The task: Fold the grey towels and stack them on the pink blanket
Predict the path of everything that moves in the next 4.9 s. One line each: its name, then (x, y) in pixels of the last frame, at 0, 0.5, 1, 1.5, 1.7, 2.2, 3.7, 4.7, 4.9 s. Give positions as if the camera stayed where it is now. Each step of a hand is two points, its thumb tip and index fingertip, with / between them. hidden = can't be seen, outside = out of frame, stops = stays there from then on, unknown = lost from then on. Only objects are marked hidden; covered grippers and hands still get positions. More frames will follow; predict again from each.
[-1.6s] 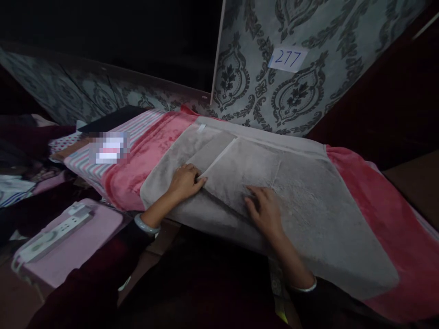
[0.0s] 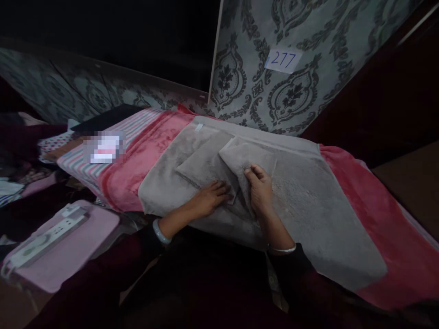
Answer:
small grey towel: (248, 166) (239, 170) (240, 171) (240, 171) (237, 170) (232, 180) (240, 172) (240, 171) (235, 172)
left hand: (221, 200)/(233, 199) (197, 193)/(209, 192) (205, 176)/(203, 171) (201, 170)/(207, 166) (202, 171)/(205, 166) (202, 173)/(205, 163) (202, 172)/(207, 166) (219, 189)/(224, 175) (216, 190)/(223, 176)
right hand: (246, 169)/(244, 165) (228, 182)/(220, 179) (220, 193)/(215, 181) (221, 193)/(218, 181) (232, 183)/(227, 174) (244, 147)/(241, 139) (227, 191)/(222, 177) (226, 185)/(223, 173) (238, 165)/(236, 154)

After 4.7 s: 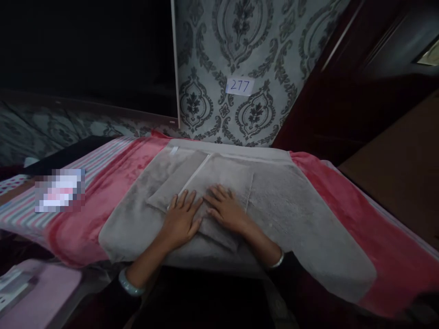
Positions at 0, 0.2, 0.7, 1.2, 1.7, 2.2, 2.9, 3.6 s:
small grey towel: (219, 194) (215, 195) (213, 202) (211, 205) (214, 205) (215, 197) (220, 193) (220, 198)
left hand: (199, 218)/(203, 201) (197, 219)/(203, 202) (207, 218)/(212, 198) (205, 220)/(211, 200) (213, 220)/(213, 200) (185, 213)/(188, 197) (197, 214)/(201, 199) (185, 224)/(189, 204)
right hand: (206, 211)/(202, 198) (217, 187)/(214, 175) (205, 173)/(201, 165) (211, 159)/(210, 154) (202, 176)/(199, 168) (214, 203)/(212, 189) (214, 240)/(210, 218) (232, 245)/(227, 226)

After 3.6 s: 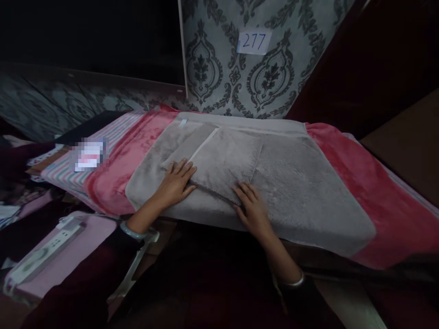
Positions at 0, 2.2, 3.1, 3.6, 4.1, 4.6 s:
small grey towel: (225, 163) (210, 165) (214, 162) (219, 147) (222, 167) (222, 168)
left hand: (194, 185)/(196, 169) (181, 156)/(181, 155) unknown
right hand: (235, 202)/(231, 186) (241, 158)/(246, 148) (243, 145)/(246, 142) unknown

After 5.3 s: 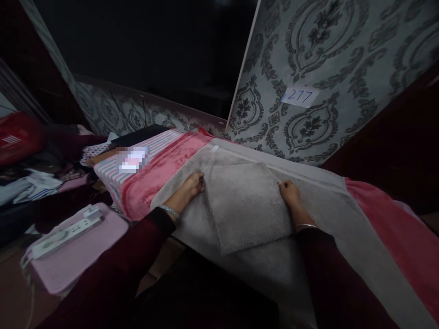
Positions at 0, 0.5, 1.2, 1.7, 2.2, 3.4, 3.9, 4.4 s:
right hand: (278, 182)/(278, 185) (281, 184)/(280, 186) (216, 208)/(214, 192) (217, 229)/(214, 207) (218, 255)/(214, 230) (248, 187)/(246, 178) (256, 178)/(256, 170) (256, 172)/(258, 166)

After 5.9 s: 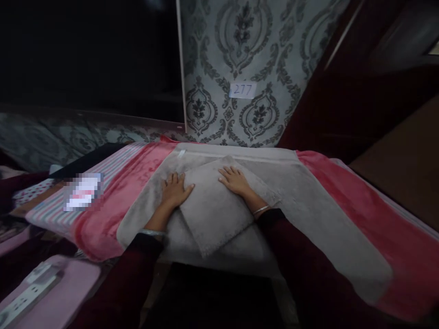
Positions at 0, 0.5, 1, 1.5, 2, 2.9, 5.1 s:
small grey towel: (221, 201) (224, 197) (222, 198) (224, 198) (221, 201) (230, 201) (220, 198)
left hand: (192, 184)/(183, 174) (194, 184)/(184, 174) (225, 225)/(219, 201) (220, 221)/(218, 203) (172, 193)/(174, 188) (186, 191)/(184, 182) (188, 180)/(191, 170)
right hand: (220, 179)/(220, 170) (264, 186)/(263, 180) (248, 200)/(246, 187) (269, 207)/(272, 197) (247, 221)/(256, 202) (266, 200)/(280, 185) (263, 188)/(258, 181)

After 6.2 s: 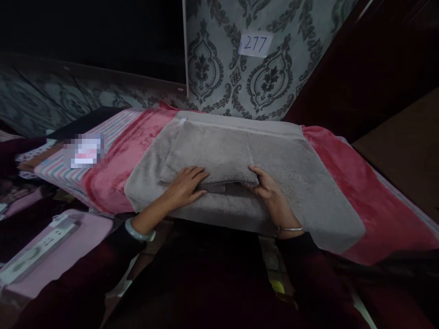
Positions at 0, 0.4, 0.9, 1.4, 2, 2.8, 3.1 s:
left hand: (206, 190)/(210, 175) (204, 186)/(213, 180) (207, 190)/(213, 183) (218, 186)/(220, 184) (225, 192)/(222, 189) (196, 175)/(192, 161) (190, 174)/(187, 161)
right hand: (248, 167)/(248, 162) (246, 176)/(248, 172) (247, 177)/(250, 174) (247, 177)/(247, 173) (248, 180)/(252, 171) (215, 183)/(213, 170) (221, 188)/(218, 174)

